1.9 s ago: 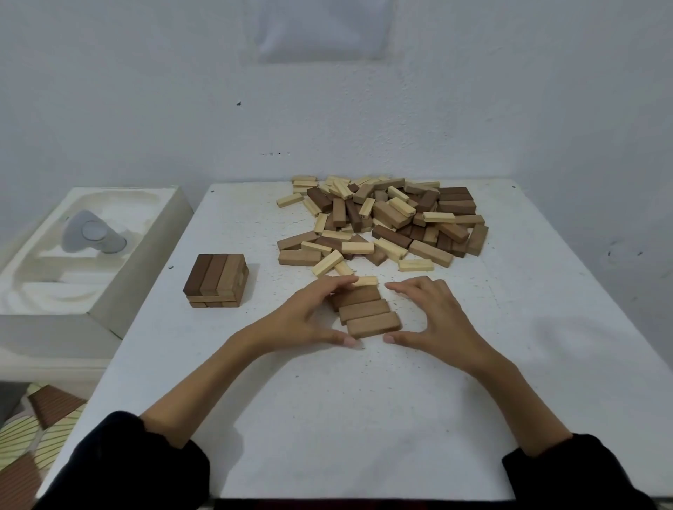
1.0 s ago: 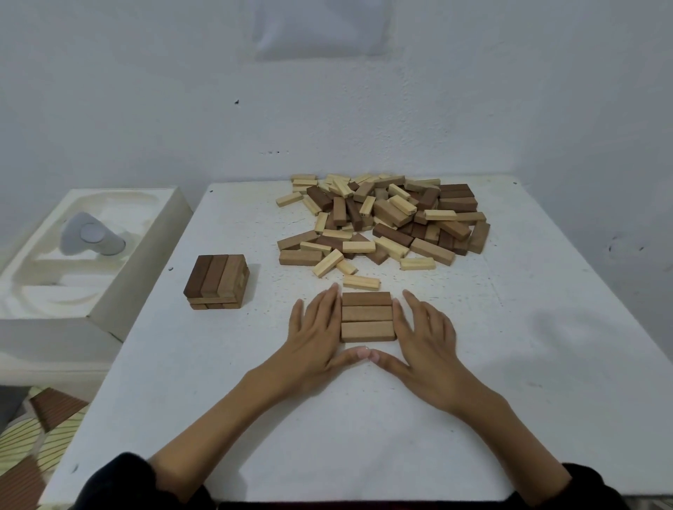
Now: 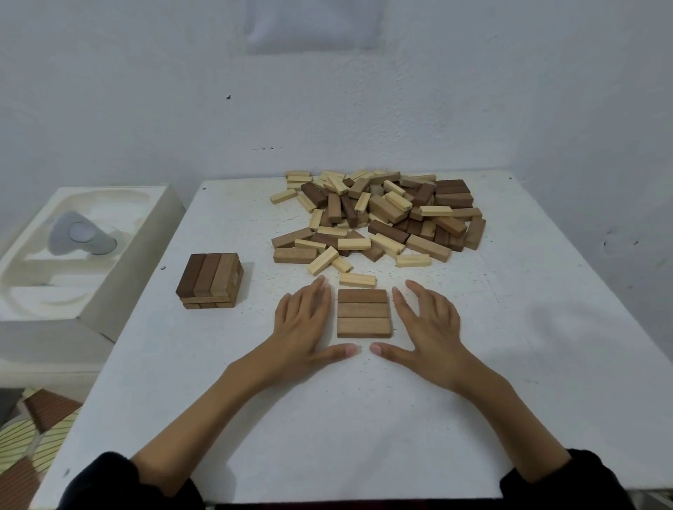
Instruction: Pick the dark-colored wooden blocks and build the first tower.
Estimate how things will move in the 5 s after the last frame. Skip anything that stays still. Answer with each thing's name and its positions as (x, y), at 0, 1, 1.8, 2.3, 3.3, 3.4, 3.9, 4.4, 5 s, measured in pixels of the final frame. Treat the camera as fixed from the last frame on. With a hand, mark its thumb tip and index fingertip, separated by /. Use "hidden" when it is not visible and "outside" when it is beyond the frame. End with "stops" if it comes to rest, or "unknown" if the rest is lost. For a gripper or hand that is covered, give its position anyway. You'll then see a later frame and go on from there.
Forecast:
row of three brown wooden blocks: (364, 312) (363, 313) (354, 308) (241, 264) (200, 269) stops
left hand: (359, 347)/(332, 277) (354, 343)/(335, 272) (344, 336)/(342, 279) (229, 292)/(235, 244) (184, 296)/(201, 242) (189, 299)/(206, 243) (195, 297)/(212, 248) (193, 289)/(211, 238) (313, 267)/(310, 241)
right hand: (369, 350)/(391, 279) (362, 337)/(380, 272) (366, 336)/(363, 281) (254, 290)/(260, 239) (204, 294)/(222, 244) (211, 298)/(224, 246) (214, 295)/(225, 246) (229, 291)/(238, 230) (371, 276)/(372, 255)

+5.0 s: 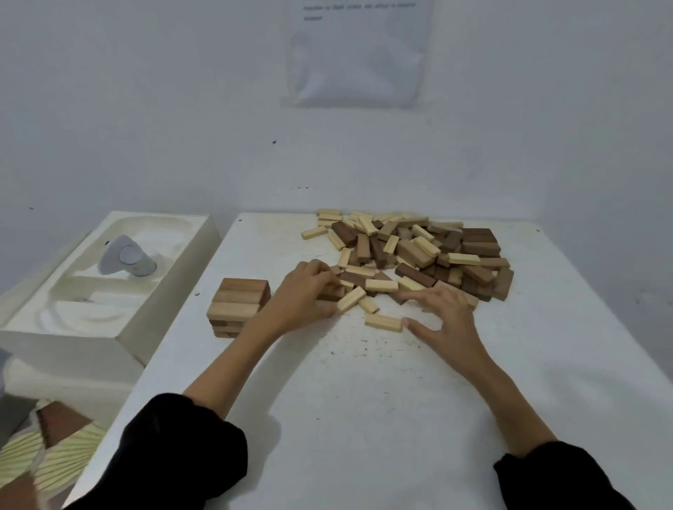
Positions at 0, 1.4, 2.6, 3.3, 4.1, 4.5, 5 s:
row of three medium-brown wooden blocks: hidden (399, 353) (417, 369) (425, 371) (418, 372) (402, 360) (295, 299)
left hand: (341, 305)/(339, 280) (410, 374)/(407, 349) (391, 409)/(417, 333) (419, 403)/(423, 341) (413, 401)/(420, 343) (400, 387)/(406, 328) (287, 325)/(304, 274)
right hand: (398, 319)/(400, 298) (450, 339)/(458, 317) (420, 412)/(425, 332) (437, 404)/(432, 341) (424, 402)/(416, 341) (409, 388)/(404, 328) (298, 328)/(304, 274)

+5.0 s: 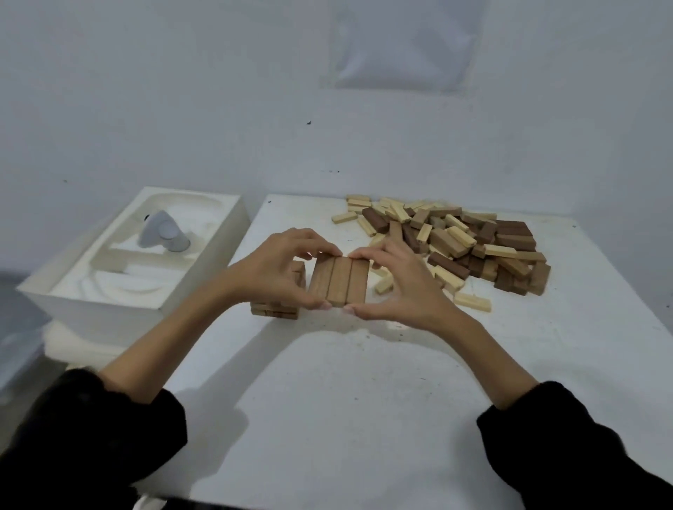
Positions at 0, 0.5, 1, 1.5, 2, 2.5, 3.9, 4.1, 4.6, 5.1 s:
row of three medium-brown wooden blocks: (339, 281) (278, 266) (274, 273) stops
left hand: (332, 305)/(347, 256) (272, 287)/(285, 246) (267, 292)/(283, 255) (266, 294)/(283, 245) (269, 295)/(284, 244) (268, 297)/(279, 239) (261, 291)/(264, 253) (260, 292)/(263, 253) (310, 244)/(308, 220) (395, 264)/(400, 261)
right hand: (342, 309)/(345, 256) (280, 289)/(285, 245) (275, 293)/(281, 253) (281, 301)/(289, 244) (288, 297)/(295, 252) (286, 299)/(300, 244) (290, 291)/(301, 248) (291, 291)/(300, 248) (356, 273)/(358, 242) (430, 292)/(440, 278)

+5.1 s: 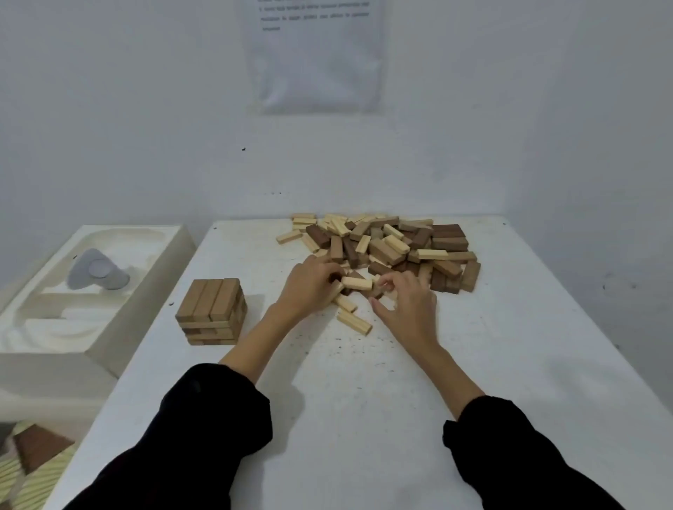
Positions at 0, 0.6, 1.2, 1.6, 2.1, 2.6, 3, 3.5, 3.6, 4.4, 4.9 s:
dark brown wooden block: hidden (335, 286) (359, 280) (355, 316) (333, 345) (342, 347) (348, 359) (341, 364) (329, 364) (356, 362) (356, 362)
reddish-brown wooden block: hidden hidden hidden (462, 278) (429, 330) (367, 372) (364, 378) stops
brown wooden block: hidden hidden (456, 278) (489, 288) (468, 313) (411, 358) (424, 351) (392, 354) (379, 353) (399, 336) (375, 348)
left hand: (335, 278)/(341, 274) (326, 281)/(330, 269) (352, 280)/(349, 267) (350, 316)/(347, 304) (333, 349)/(333, 334) (364, 387)/(347, 321) (351, 386)/(352, 331) (342, 393)/(336, 349) (348, 390)/(343, 350) (341, 367)/(350, 349) (346, 399)/(328, 334)
right hand: (369, 301)/(377, 287) (443, 264)/(453, 258) (442, 280)/(452, 267) (469, 284)/(486, 269) (450, 305)/(450, 294) (388, 369)/(383, 336) (417, 364)/(419, 341) (409, 353)/(405, 341) (396, 352)/(391, 342) (416, 348)/(414, 328) (391, 410)/(397, 324)

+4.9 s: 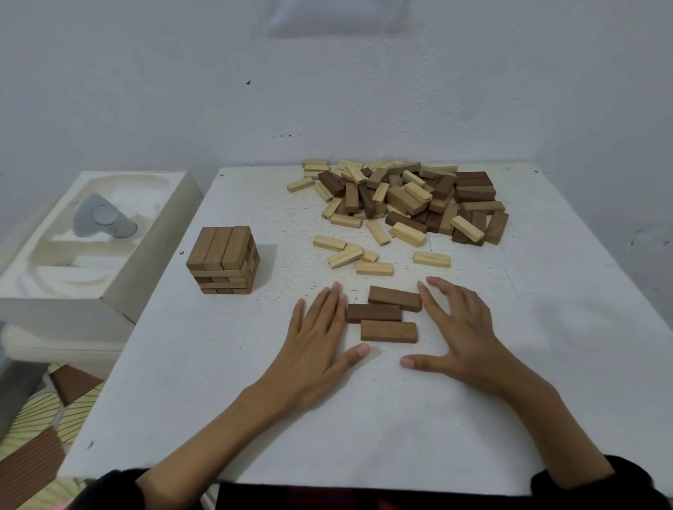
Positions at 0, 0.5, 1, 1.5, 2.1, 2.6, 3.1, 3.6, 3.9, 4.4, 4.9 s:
dark brown wooden block: (374, 312) (390, 313) (390, 310) (389, 308) (389, 308) (389, 309) (359, 286) (235, 227) (210, 230) (216, 237) (218, 238)
reddish-brown wooden block: (389, 331) (391, 331) (388, 327) (389, 326) (389, 326) (390, 325) (360, 305) (231, 244) (207, 246) (214, 252) (216, 253)
brown wooden block: (394, 299) (387, 294) (388, 294) (387, 292) (387, 292) (389, 294) (358, 271) (235, 212) (211, 217) (217, 225) (220, 226)
left hand: (365, 348)/(345, 285) (379, 342)/(352, 275) (387, 345)/(360, 276) (377, 350)/(348, 278) (383, 338)/(359, 263) (384, 337)/(381, 284) (351, 316)/(352, 263) (222, 256)/(234, 208) (196, 256)/(208, 210) (199, 261)/(215, 221) (214, 269)/(223, 211)
right hand: (412, 360)/(417, 276) (416, 348)/(417, 274) (408, 341)/(408, 278) (420, 354)/(423, 284) (401, 343)/(413, 266) (399, 337)/(395, 285) (368, 317)/(369, 261) (241, 255)/(255, 204) (213, 258)/(228, 207) (222, 261)/(233, 214) (226, 272)/(238, 218)

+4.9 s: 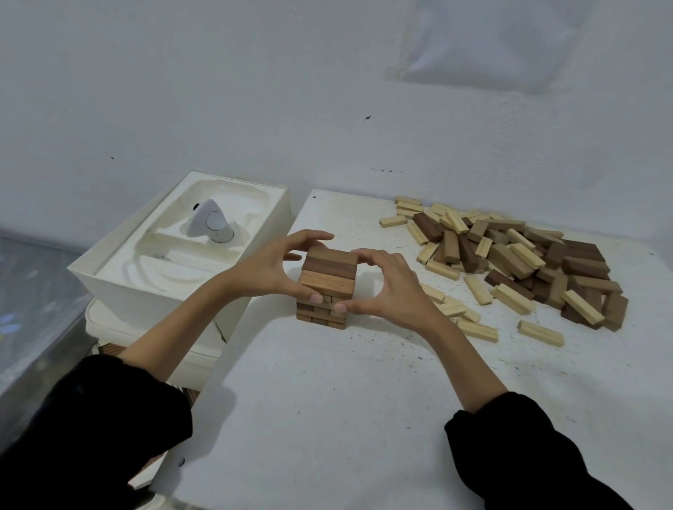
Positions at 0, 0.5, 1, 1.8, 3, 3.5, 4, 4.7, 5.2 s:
pair of dark and brown wooden blocks: hidden hidden hidden hidden (480, 252) (456, 248) (450, 245) (509, 297) (500, 375)
brown wooden block: (614, 311) (614, 311) (614, 311) (614, 311) (614, 311) (614, 311) (611, 312) (627, 316) (558, 387)
left hand: (324, 301)/(334, 241) (324, 299)/(335, 239) (326, 302)/(333, 237) (296, 260)/(310, 242) (477, 276)/(461, 260) (476, 260)/(459, 237) (454, 252)/(451, 238) (504, 298)/(508, 290) (490, 378)/(498, 368)
right hand: (332, 306)/(348, 251) (330, 303)/(347, 253) (330, 301)/(347, 248) (302, 331)/(354, 258) (527, 318)/(522, 296) (560, 314)/(578, 302) (606, 315)/(621, 286) (595, 330)/(639, 283) (537, 408)/(542, 360)

